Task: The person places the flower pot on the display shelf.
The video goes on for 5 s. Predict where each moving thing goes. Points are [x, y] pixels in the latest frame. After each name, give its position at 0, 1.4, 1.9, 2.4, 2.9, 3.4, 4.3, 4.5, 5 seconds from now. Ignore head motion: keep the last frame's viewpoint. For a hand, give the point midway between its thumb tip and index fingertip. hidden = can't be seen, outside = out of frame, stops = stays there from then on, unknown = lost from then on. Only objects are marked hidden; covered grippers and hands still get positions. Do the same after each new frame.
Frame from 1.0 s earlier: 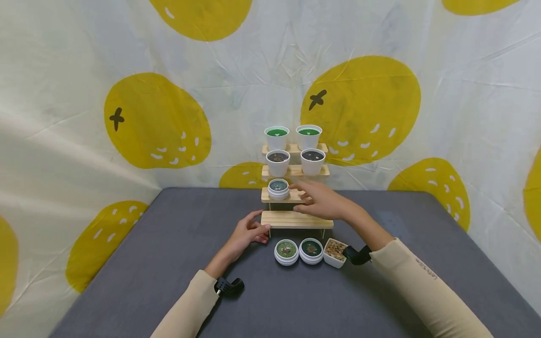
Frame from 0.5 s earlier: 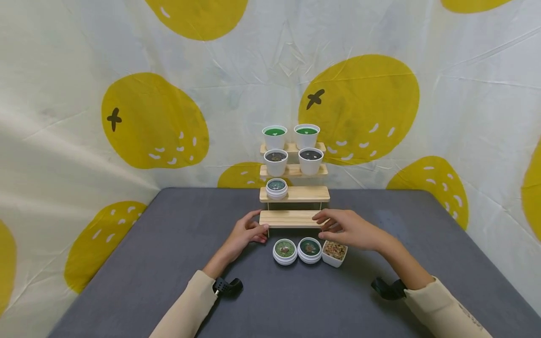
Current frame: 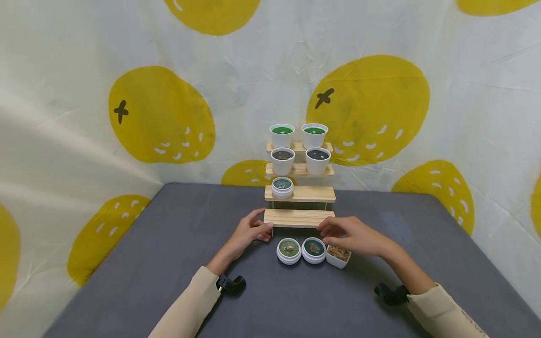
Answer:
right hand: [326, 238] [321, 244] [328, 250] [336, 255] [340, 251] [339, 249] [334, 250] stops

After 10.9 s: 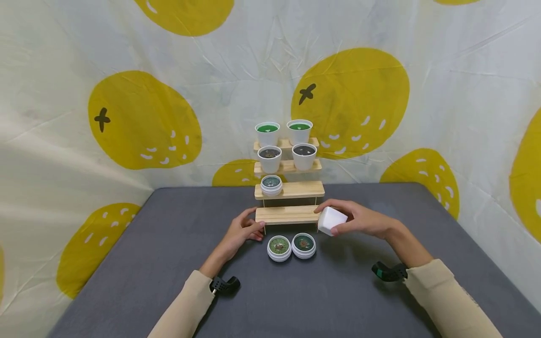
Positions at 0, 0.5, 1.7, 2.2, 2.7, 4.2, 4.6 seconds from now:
square white pot with pebbles: [332, 221] [322, 186] [308, 183] stops
right hand: [330, 221] [317, 185] [315, 182] [314, 182] [318, 182] [323, 203] [318, 214]

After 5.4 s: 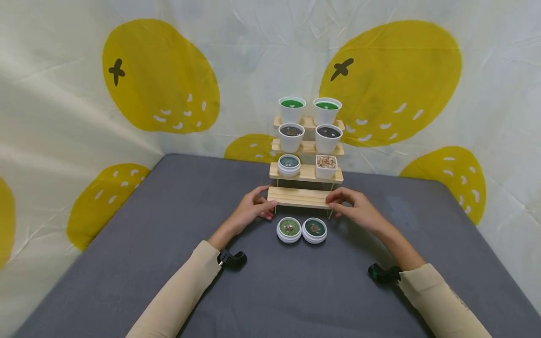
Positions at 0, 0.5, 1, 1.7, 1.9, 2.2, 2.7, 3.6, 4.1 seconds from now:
right hand: [333, 203] [336, 210] [335, 227] [332, 235] [329, 235] [326, 234] [326, 233] [320, 232] [317, 231]

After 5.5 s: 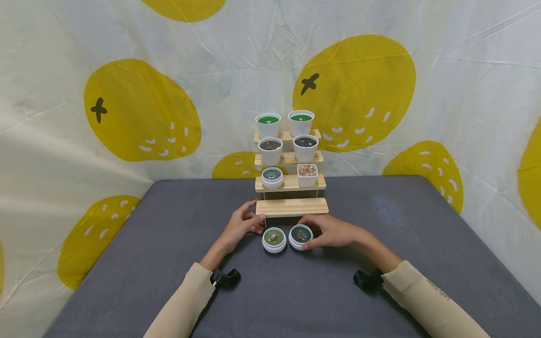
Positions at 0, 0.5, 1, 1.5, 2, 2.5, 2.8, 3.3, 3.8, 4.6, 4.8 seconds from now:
round white pot with dark green top: [301, 237] [299, 234] [297, 215] [288, 196] [282, 195] [281, 197] [281, 200] stops
right hand: [305, 240] [302, 236] [300, 218] [291, 198] [286, 196] [283, 199] [283, 200] [284, 202] stops

